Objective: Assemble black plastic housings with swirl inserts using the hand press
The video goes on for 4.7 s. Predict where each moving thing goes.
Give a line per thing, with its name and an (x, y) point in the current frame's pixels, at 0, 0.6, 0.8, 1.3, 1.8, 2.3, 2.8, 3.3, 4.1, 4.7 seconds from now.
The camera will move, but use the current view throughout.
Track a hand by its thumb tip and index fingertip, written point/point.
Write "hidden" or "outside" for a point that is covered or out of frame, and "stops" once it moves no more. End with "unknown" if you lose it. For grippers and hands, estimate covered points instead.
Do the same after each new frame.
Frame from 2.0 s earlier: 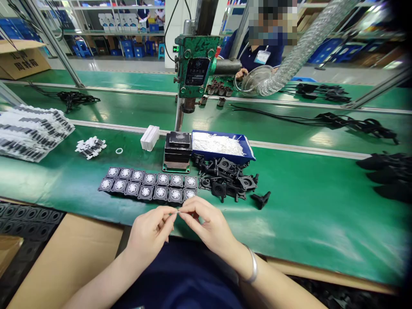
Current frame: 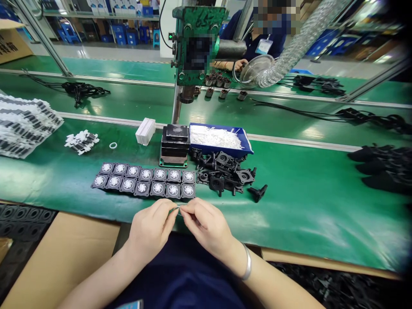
thin white sealing ring: (178, 207) (177, 209) (177, 206) (177, 198) (169, 200) (153, 200) (145, 198) (143, 187) stops
left hand: (174, 211)/(178, 210) (173, 211)/(175, 219) (170, 206)/(172, 218) (168, 202)/(171, 208) (162, 204)/(167, 200) (149, 203)/(152, 204) (138, 199)/(144, 204) (128, 201)/(133, 194) (136, 202)/(142, 193) (138, 205)/(144, 195)
right hand: (185, 211)/(180, 214) (182, 213)/(179, 215) (181, 207)/(180, 216) (184, 200)/(181, 203) (174, 204)/(171, 201) (159, 202)/(154, 203) (153, 195)/(150, 199) (148, 186)/(147, 190) (150, 187)/(146, 187) (153, 189)/(148, 187)

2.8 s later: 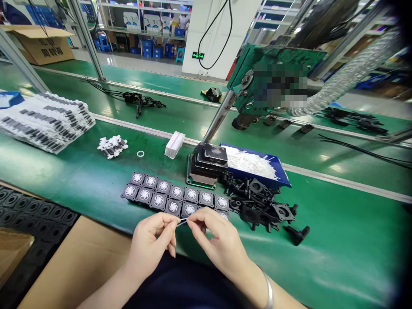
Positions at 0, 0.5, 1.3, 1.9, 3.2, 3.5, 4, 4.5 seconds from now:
thin white sealing ring: (182, 222) (175, 206) (174, 205) (174, 205) hidden hidden hidden hidden
black square housing with white swirl insert: (222, 216) (222, 216) (222, 216) (222, 216) (222, 216) (222, 216) (224, 221) (244, 252)
black plastic cover with nozzle: (250, 215) (250, 215) (250, 215) (250, 215) (253, 214) (242, 217) (254, 245) (251, 243)
left hand: (175, 222)/(180, 228) (161, 221)/(169, 214) (166, 222)/(174, 213) (166, 224)/(174, 215) (230, 236)/(239, 227) (231, 225)/(237, 208) (231, 230)/(234, 211) (252, 269)/(251, 237)
right hand: (191, 221)/(189, 225) (181, 205)/(180, 210) (185, 208)/(179, 206) (188, 211)/(182, 207) (276, 226)/(272, 214) (261, 224)/(254, 217) (271, 262)/(271, 248) (262, 249)/(263, 246)

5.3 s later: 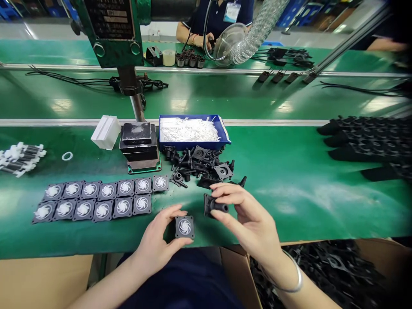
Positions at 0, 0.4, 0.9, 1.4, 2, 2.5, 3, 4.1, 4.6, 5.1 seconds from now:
black square housing with white swirl insert: (185, 227) (181, 229) (181, 229) (179, 231) (126, 120) (130, 121) (128, 120) (304, 149) (385, 166) (385, 168)
black plastic cover with nozzle: (214, 206) (184, 228) (184, 227) (182, 225) (129, 112) (132, 114) (130, 113) (305, 145) (393, 161) (391, 163)
left hand: (188, 237)/(181, 207) (185, 235)/(179, 207) (185, 235)/(180, 208) (184, 242)/(182, 217) (135, 127)/(128, 113) (136, 126)/(130, 112) (131, 123)/(126, 110) (217, 220)/(233, 211) unknown
right hand: (212, 209)/(216, 206) (185, 238)/(187, 229) (182, 236)/(185, 226) (180, 241)/(179, 229) unknown

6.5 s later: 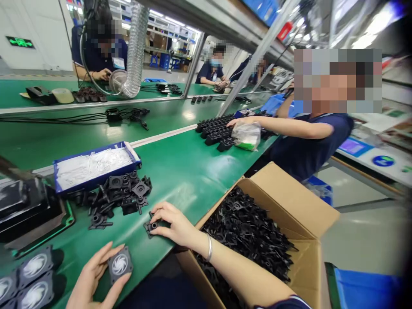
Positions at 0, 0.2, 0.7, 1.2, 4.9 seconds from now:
black plastic cover with nozzle: (153, 226) (151, 226) (111, 269) (118, 266) hidden
left hand: (124, 268)/(113, 242) (125, 271)/(111, 243) (125, 274)/(113, 244) (127, 274)/(113, 244) (165, 226)/(171, 215)
right hand: (151, 234)/(152, 223) (150, 233)/(153, 225) (114, 280)/(111, 271) (116, 277)/(112, 269) (204, 156)/(205, 157)

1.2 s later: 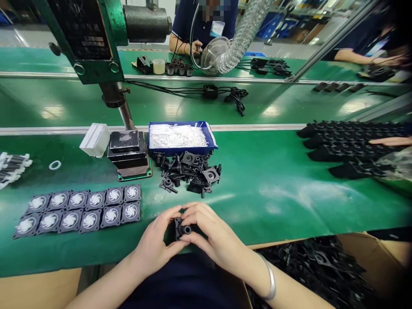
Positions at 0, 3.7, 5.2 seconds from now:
black square housing with white swirl insert: (131, 212) hidden (160, 229)
left hand: (185, 238)/(180, 208) (220, 218)/(232, 213) (164, 238)/(159, 210)
right hand: (184, 237)/(183, 229) (306, 167)/(306, 168) (193, 223)/(191, 210)

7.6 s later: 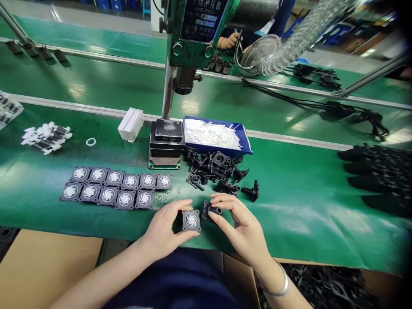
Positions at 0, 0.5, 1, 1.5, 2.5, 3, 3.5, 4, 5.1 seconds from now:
black square housing with white swirl insert: (191, 221) (191, 219) (191, 220) (191, 220) (194, 221) (202, 231) stops
thin white sealing ring: hidden hidden hidden (192, 220) (207, 213) (214, 213) (219, 218) (217, 216) (216, 214)
left hand: (196, 233)/(190, 202) (196, 232)/(191, 203) (196, 231)/(191, 201) (196, 231)/(191, 201) (193, 223)/(193, 203) (210, 211)/(206, 217) (216, 212)/(212, 217) (213, 210)/(212, 214) (215, 207)/(215, 217)
right hand: (212, 213)/(214, 210) (212, 211)/(212, 207) (204, 225)/(193, 212) (200, 219)/(197, 219) (218, 211)/(218, 218) (224, 216)/(218, 210) (226, 213)/(220, 217) (226, 209)/(218, 217) (223, 204)/(217, 212)

